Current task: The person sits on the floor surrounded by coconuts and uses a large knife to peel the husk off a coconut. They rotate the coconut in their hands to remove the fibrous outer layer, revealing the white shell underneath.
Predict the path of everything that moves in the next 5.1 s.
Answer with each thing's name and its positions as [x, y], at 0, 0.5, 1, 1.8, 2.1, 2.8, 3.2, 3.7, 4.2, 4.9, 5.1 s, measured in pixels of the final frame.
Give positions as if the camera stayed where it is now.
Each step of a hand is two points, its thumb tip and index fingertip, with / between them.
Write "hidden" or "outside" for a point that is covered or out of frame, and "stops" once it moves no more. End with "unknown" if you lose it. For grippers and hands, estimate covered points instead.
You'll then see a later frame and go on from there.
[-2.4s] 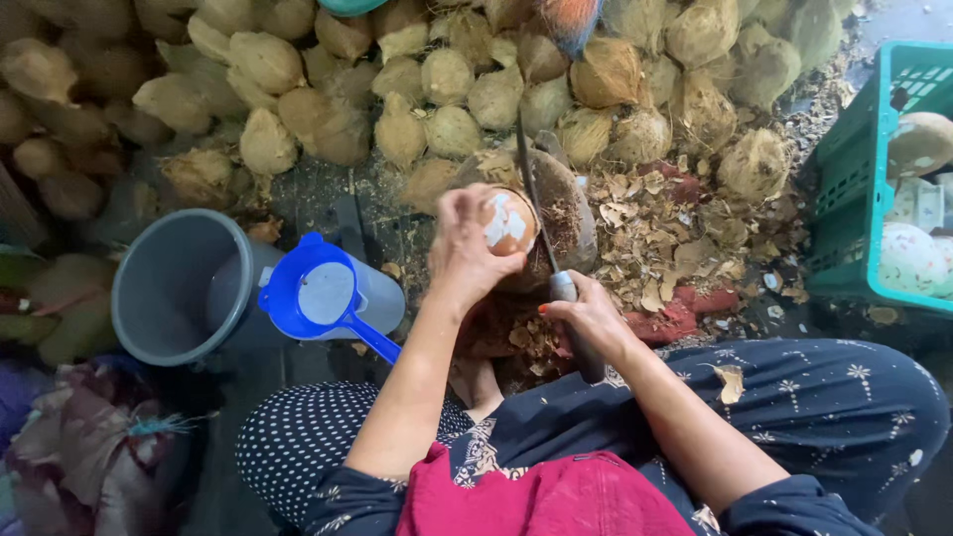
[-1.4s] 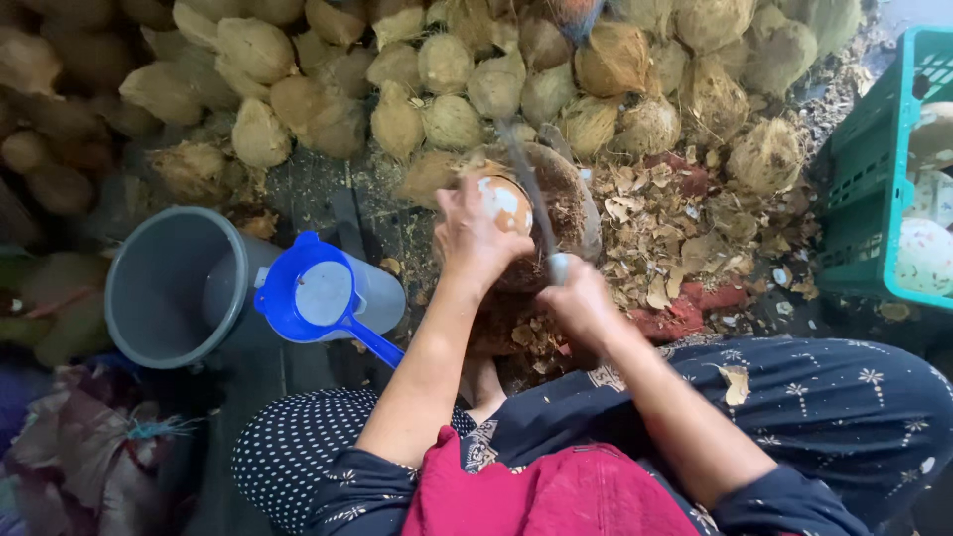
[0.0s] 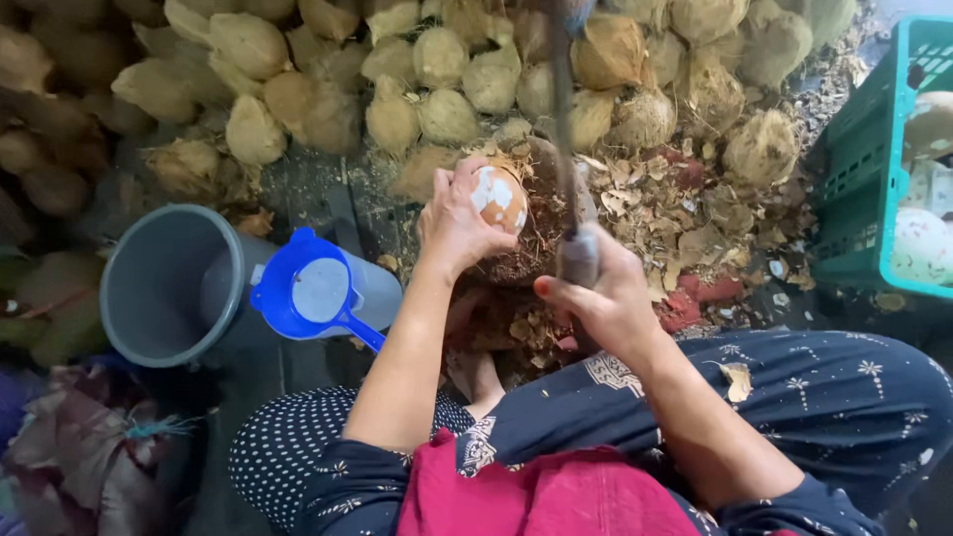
large curved knife: [570, 186] [544, 236] [556, 245] [557, 190] [544, 226] [527, 214] [529, 212] [545, 220] [558, 249] [593, 172] [541, 223]
left hand: [507, 244]/[484, 165] [515, 251]/[477, 163] [524, 242]/[483, 163] [510, 252]/[497, 170] [508, 247]/[491, 165] [526, 247]/[485, 167] [526, 250]/[490, 172] [529, 243]/[477, 171] [534, 252]/[496, 167] [523, 240]/[508, 154] [515, 244]/[495, 165]
right hand: [534, 284]/[558, 271] [533, 306]/[544, 304] [532, 288]/[543, 287] [550, 288]/[554, 268] [535, 298]/[545, 300] [529, 291]/[541, 276] [548, 290]/[559, 270] [542, 292]/[555, 271] [547, 317]/[554, 306] [554, 275]/[576, 263] [531, 293]/[542, 293]

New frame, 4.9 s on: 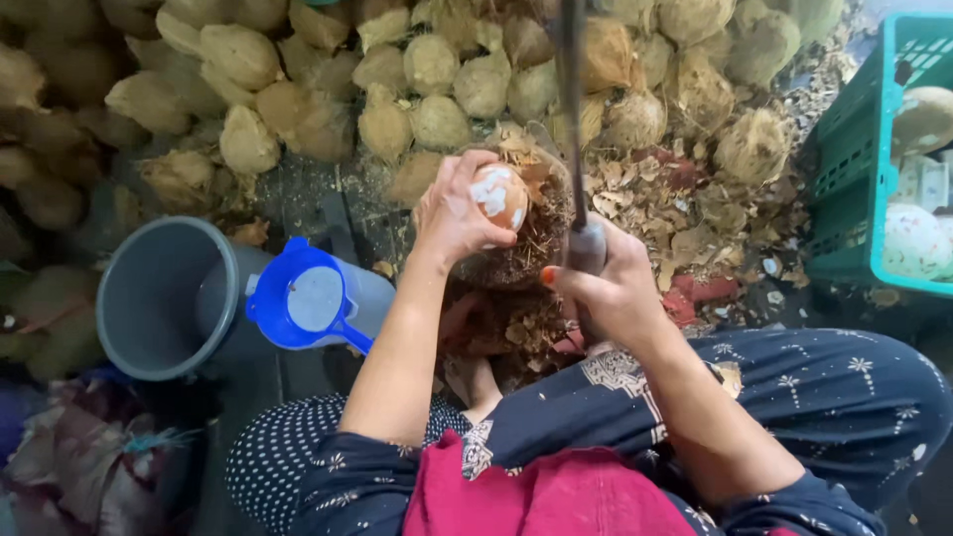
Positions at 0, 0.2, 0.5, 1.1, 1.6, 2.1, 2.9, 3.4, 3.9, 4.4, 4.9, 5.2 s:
partly shelled coconut: [494, 198] [483, 211] [489, 210] [487, 210] [483, 215] [488, 210] [487, 208] [464, 213] [454, 223] [439, 255] stops
large curved knife: [578, 179] [530, 230] [548, 227] [568, 185] [545, 231] [535, 224] [560, 191] [534, 230] [533, 236] [566, 206] [536, 252] [599, 210]
left hand: [513, 247]/[495, 163] [505, 251]/[483, 173] [518, 245]/[482, 168] [507, 258]/[484, 174] [501, 260]/[480, 180] [508, 252]/[493, 178] [501, 252]/[477, 176] [500, 246]/[447, 174] [497, 243]/[433, 187] [492, 267]/[425, 200] [494, 270]/[422, 211] [508, 268]/[429, 198]
right hand: [542, 281]/[564, 268] [523, 299]/[533, 298] [542, 298]/[552, 292] [544, 285]/[560, 270] [541, 301]/[548, 292] [528, 295]/[535, 291] [539, 285]/[552, 278] [531, 296]/[538, 295] [536, 307]/[547, 288] [567, 287]/[591, 266] [552, 332]/[552, 319] [576, 313]/[583, 295]

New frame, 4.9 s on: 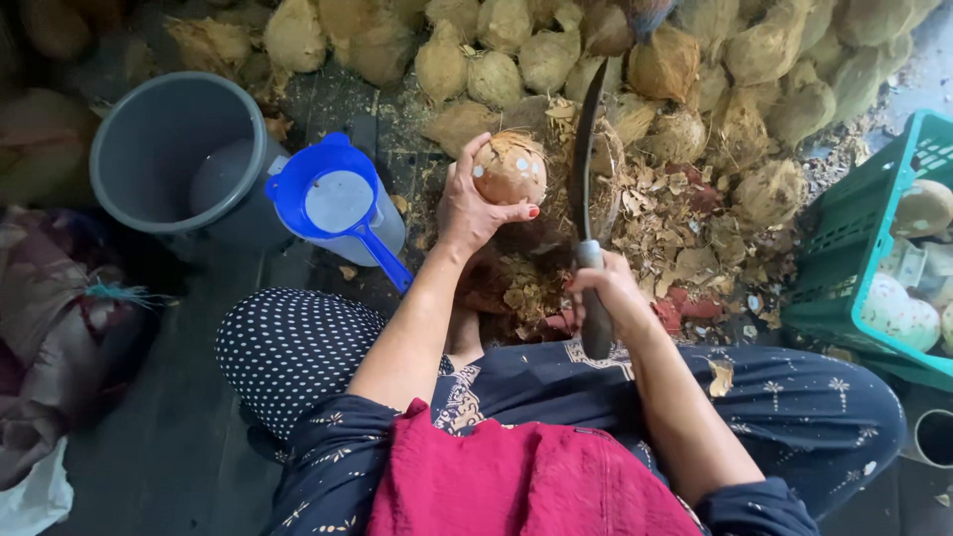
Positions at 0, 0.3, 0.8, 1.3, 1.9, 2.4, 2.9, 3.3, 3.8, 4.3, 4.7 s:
partly shelled coconut: [508, 171] [526, 165] [530, 165] [530, 169] [518, 178] stops
large curved knife: [581, 208] [665, 176] [714, 237] [860, 349] [778, 332] [718, 372] [689, 399] [617, 301] [601, 298] [592, 292] [598, 290]
small coconut piece with white flesh: hidden hidden [603, 153] [603, 153] [630, 152] [620, 162] [593, 192] [588, 235] [587, 248] stops
left hand: [538, 212]/[487, 135] [556, 211]/[505, 120] [562, 200]/[525, 111] [562, 222]/[540, 120] [629, 164]/[625, 146] [610, 125]/[664, 144] [594, 127]/[631, 156] [609, 188]/[604, 226] [605, 207]/[629, 222] [580, 180]/[622, 250] [582, 206]/[599, 252]
right hand: [572, 287]/[574, 276] [610, 268]/[622, 253] [684, 228]/[687, 188] [842, 305]/[841, 235] [724, 314]/[728, 225] [666, 354]/[656, 270] [691, 343]/[635, 244] [596, 306]/[612, 231] [596, 312]/[603, 240] [586, 312]/[604, 237] [589, 304]/[600, 238]

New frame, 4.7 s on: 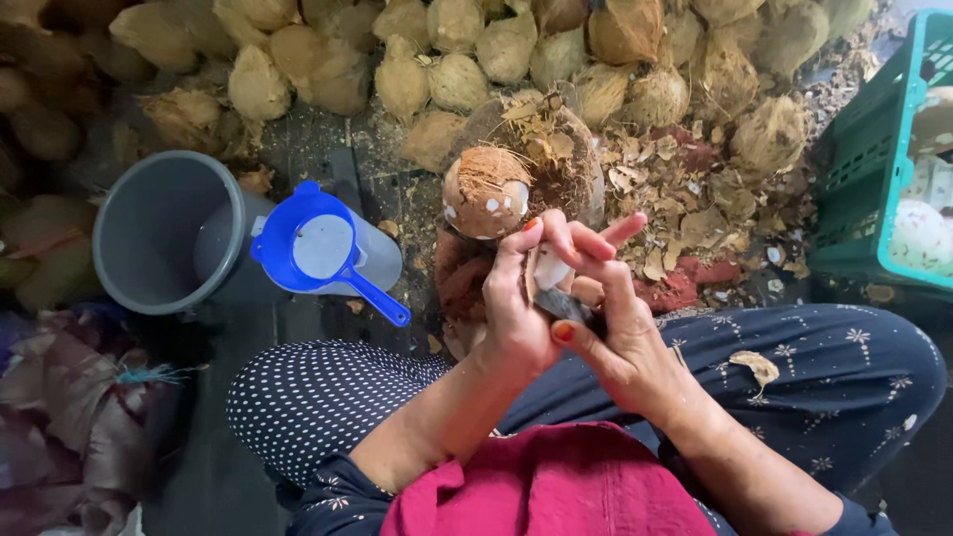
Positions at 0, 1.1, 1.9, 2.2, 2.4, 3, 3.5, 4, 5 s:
large curved knife: [566, 308] [576, 307] [572, 285] [574, 282] [572, 279] [566, 284] [560, 288] [565, 280] [560, 289]
small coconut piece with white flesh: [546, 270] [556, 280] [562, 258] [565, 255] [568, 250] [567, 260] [560, 263] [558, 258] [566, 266]
left hand: [535, 224]/[560, 269] [546, 253]/[572, 273] [548, 225]/[568, 251] [548, 219]/[564, 245] [557, 213]/[573, 244] [570, 228]/[607, 249] [566, 239]/[593, 266] [555, 235]/[581, 260] [563, 244]/[595, 265]
right hand: [558, 326]/[560, 253] [572, 322]/[564, 263] [569, 295]/[570, 236] [575, 295]/[577, 239] [575, 297]/[577, 242] [565, 296]/[565, 235] [561, 302]/[562, 246] [565, 290]/[561, 243] [556, 295]/[559, 243]

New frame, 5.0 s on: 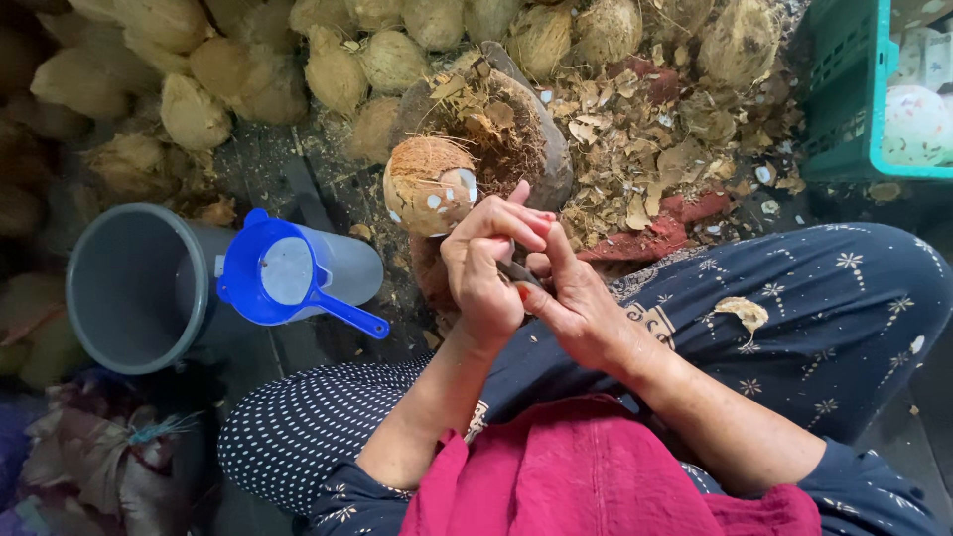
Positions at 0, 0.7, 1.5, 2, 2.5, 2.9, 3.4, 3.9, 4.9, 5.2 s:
large curved knife: [521, 275] [523, 256] [520, 255] [526, 255] [517, 276] [511, 284] [512, 266] [514, 278] stops
small coconut piece with white flesh: [514, 258] [509, 238] [502, 233] [504, 229] [461, 211] [475, 237] [498, 233] [490, 240] [492, 260] [502, 263]
left hand: [505, 234]/[545, 249] [497, 230]/[536, 221] [505, 219]/[542, 157] [486, 216]/[539, 172] [386, 179]/[451, 134] [455, 160]/[507, 156] [449, 167]/[486, 206] [473, 180]/[505, 209] [461, 202]/[494, 249] [472, 224]/[508, 256]
right hand: [516, 285]/[512, 226] [529, 266]/[517, 216] [529, 267]/[514, 210] [525, 264]/[515, 207] [524, 287]/[501, 226] [521, 296]/[492, 236] [533, 287]/[506, 234] [528, 293]/[503, 235] [522, 297]/[504, 227] [525, 295]/[511, 216]

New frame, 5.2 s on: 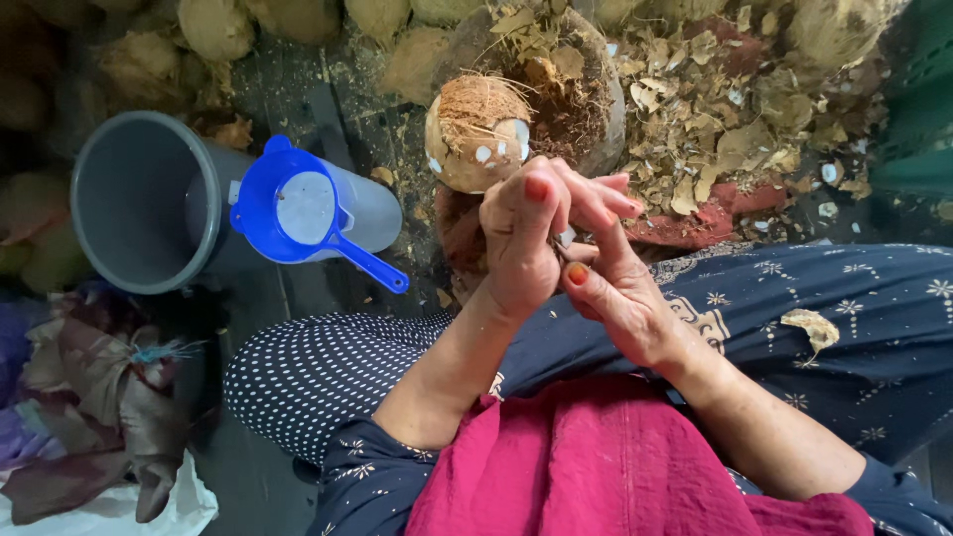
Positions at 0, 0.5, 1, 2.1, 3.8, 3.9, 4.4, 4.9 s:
partly shelled coconut: [476, 131] [476, 131] [476, 131] [476, 131] [476, 131] [476, 131] [476, 131] [400, 129]
large curved knife: [561, 252] [701, 332] outside [595, 60] [366, 90] [352, 106] [636, 43] [528, 140]
small coconut piece with white flesh: [564, 235] [678, 147] hidden hidden hidden hidden hidden hidden
left hand: [541, 185]/[569, 227] [459, 134]/[504, 173] [701, 246]/[711, 212] [657, 189]/[654, 170] [488, 170]/[460, 162] [484, 183]/[452, 178] [570, 211]/[488, 127] [417, 126]/[349, 102]
right hand: [575, 272]/[567, 181] [688, 193]/[670, 135] outside outside [871, 386]/[839, 360] [891, 384]/[852, 351] [619, 256]/[627, 204] [566, 230]/[558, 169]

